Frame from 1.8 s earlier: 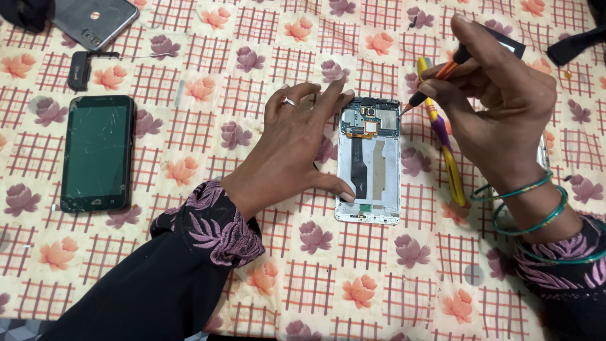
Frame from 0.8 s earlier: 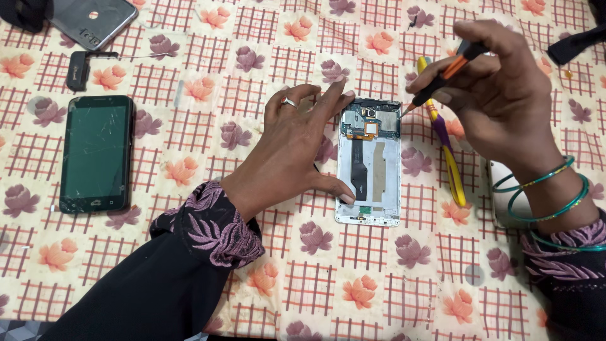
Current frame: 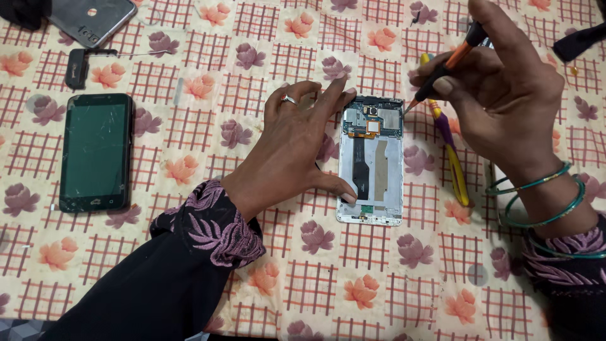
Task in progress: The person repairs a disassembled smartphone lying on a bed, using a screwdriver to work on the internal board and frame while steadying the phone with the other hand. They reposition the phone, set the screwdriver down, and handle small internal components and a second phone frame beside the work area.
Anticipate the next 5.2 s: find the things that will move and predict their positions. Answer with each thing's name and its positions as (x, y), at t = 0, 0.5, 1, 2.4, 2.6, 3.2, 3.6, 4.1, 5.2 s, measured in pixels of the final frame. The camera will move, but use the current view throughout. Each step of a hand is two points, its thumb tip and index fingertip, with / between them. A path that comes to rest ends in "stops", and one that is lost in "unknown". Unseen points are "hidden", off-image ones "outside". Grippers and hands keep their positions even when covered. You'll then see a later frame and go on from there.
orange and black screwdriver: (451, 64) (451, 65) (453, 65) (456, 72) (451, 74) (453, 64) (452, 65) (455, 63) (421, 104)
right hand: (440, 83)/(473, 23) (440, 82)/(476, 27) (441, 86)/(478, 20) (433, 89)/(478, 32) (427, 90)/(465, 32) (439, 88)/(480, 28) (425, 91)/(482, 30) (435, 89)/(483, 29) (420, 118)/(423, 105)

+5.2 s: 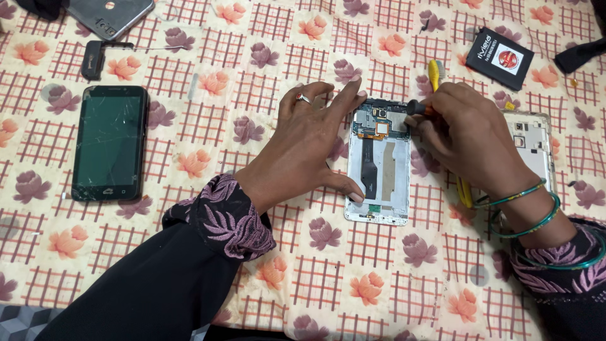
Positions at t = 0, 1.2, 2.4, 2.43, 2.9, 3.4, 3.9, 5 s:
orange and black screwdriver: (424, 110) (501, 150) (414, 149) (414, 149) (428, 142) (440, 216) (452, 212) (424, 183)
opened smartphone with exposed circuit board: (380, 162) (380, 162) (380, 162) (381, 161) (378, 148) stops
black plastic phone speaker cover: hidden hidden (328, 162) (328, 162) (305, 169) (318, 171) hidden (372, 182)
left hand: (359, 203)/(356, 83) (351, 202)/(347, 66) (354, 206)/(357, 69) (350, 198)/(351, 64) (301, 166)/(298, 133) (300, 181)/(323, 143) (392, 208)/(430, 179) (345, 201)/(357, 155)
right hand: (423, 124)/(426, 111) (510, 164)/(517, 159) (406, 176)/(423, 151) (404, 178)/(424, 151) (408, 170)/(431, 136) (430, 214)/(430, 176) (426, 218)/(432, 205) (403, 198)/(415, 192)

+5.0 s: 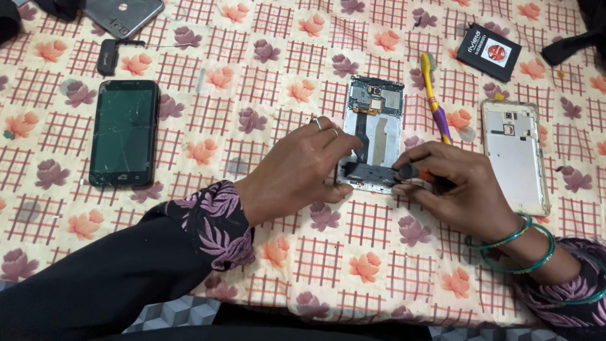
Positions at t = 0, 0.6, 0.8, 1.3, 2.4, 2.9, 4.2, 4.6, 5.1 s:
orange and black screwdriver: (420, 174) (421, 194) (424, 197) (428, 201) (418, 207) (414, 209) (411, 237) (407, 243) (532, 162)
black plastic phone speaker cover: (370, 174) (367, 183) (370, 185) (371, 188) (368, 186) (365, 183) (377, 185) stops
left hand: (345, 192)/(355, 147) (337, 196)/(354, 140) (339, 197)/(354, 147) (347, 203)/(361, 154) (345, 197)/(358, 152) (343, 192)/(355, 144) (358, 241)/(365, 193) (360, 246)/(359, 205) (340, 214)/(355, 193)
right hand: (400, 189)/(412, 183) (400, 202)/(397, 186) (401, 202)/(400, 185) (417, 209)/(407, 188) (415, 212)/(400, 190) (407, 212)/(398, 188) (408, 246)/(396, 200) (413, 241)/(389, 197) (512, 161)/(501, 135)

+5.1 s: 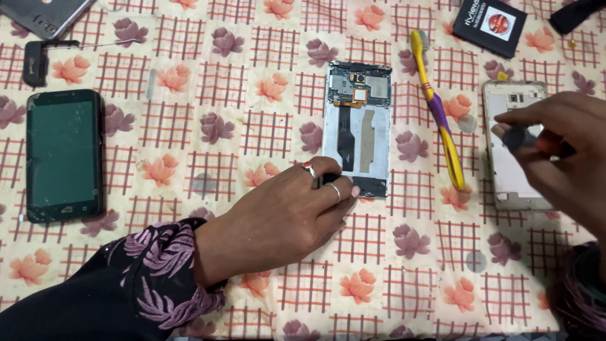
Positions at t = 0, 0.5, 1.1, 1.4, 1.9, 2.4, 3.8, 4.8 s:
orange and black screwdriver: (538, 144) (535, 126) (523, 130) (524, 129) (518, 136) (505, 137) (462, 159) (457, 139)
left hand: (332, 220)/(347, 195) (331, 218)/(349, 194) (328, 216)/(345, 194) (327, 214)/(342, 196) (327, 213)/(340, 196) (327, 212)/(342, 191) (326, 208)/(341, 188) (339, 203)/(313, 109)
right hand: (516, 144)/(503, 117) (503, 138)/(516, 133) (502, 145)/(505, 130) (503, 144)/(509, 133) (502, 150)/(510, 142) (500, 154)/(510, 144) (444, 164)/(441, 173) (436, 141)/(433, 150)

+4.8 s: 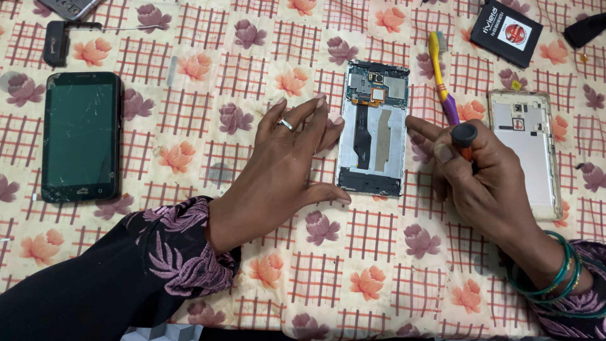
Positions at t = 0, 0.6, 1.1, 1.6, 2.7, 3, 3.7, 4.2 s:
orange and black screwdriver: (465, 145) (459, 150) (455, 151) (462, 151) (439, 161) (438, 157) (423, 139) (402, 156)
left hand: (345, 201)/(325, 107) (345, 201)/(324, 103) (343, 202)/(324, 105) (346, 207)/(324, 108) (345, 203)/(318, 99) (352, 200)/(322, 98) (344, 196)/(324, 101) (331, 198)/(310, 104)
right hand: (444, 145)/(440, 155) (441, 156)/(437, 162) (433, 157)/(429, 164) (439, 155)/(427, 162) (428, 172)/(415, 136) (425, 170)/(415, 134) (407, 154)/(419, 151) (392, 172)/(406, 165)

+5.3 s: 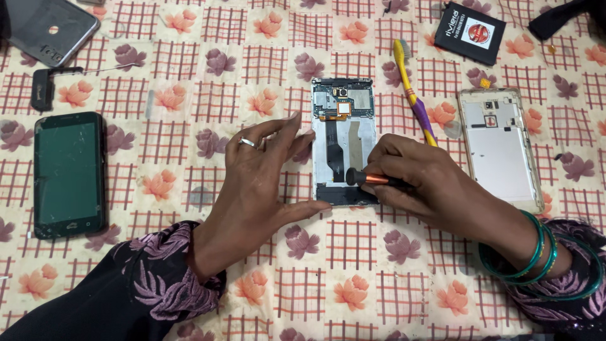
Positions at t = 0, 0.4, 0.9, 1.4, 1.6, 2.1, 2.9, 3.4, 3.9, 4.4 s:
orange and black screwdriver: (374, 179) (375, 182) (372, 186) (399, 162) (432, 142) (388, 197) (375, 195) (426, 143) (412, 156) (409, 158)
right hand: (370, 194)/(368, 180) (372, 194)/(370, 183) (371, 201)/(371, 184) (387, 175)/(381, 172) (422, 166)/(418, 138) (391, 205)/(379, 182) (381, 204)/(373, 182) (423, 149)/(428, 118) (411, 165)/(413, 130) (413, 170)/(439, 108)

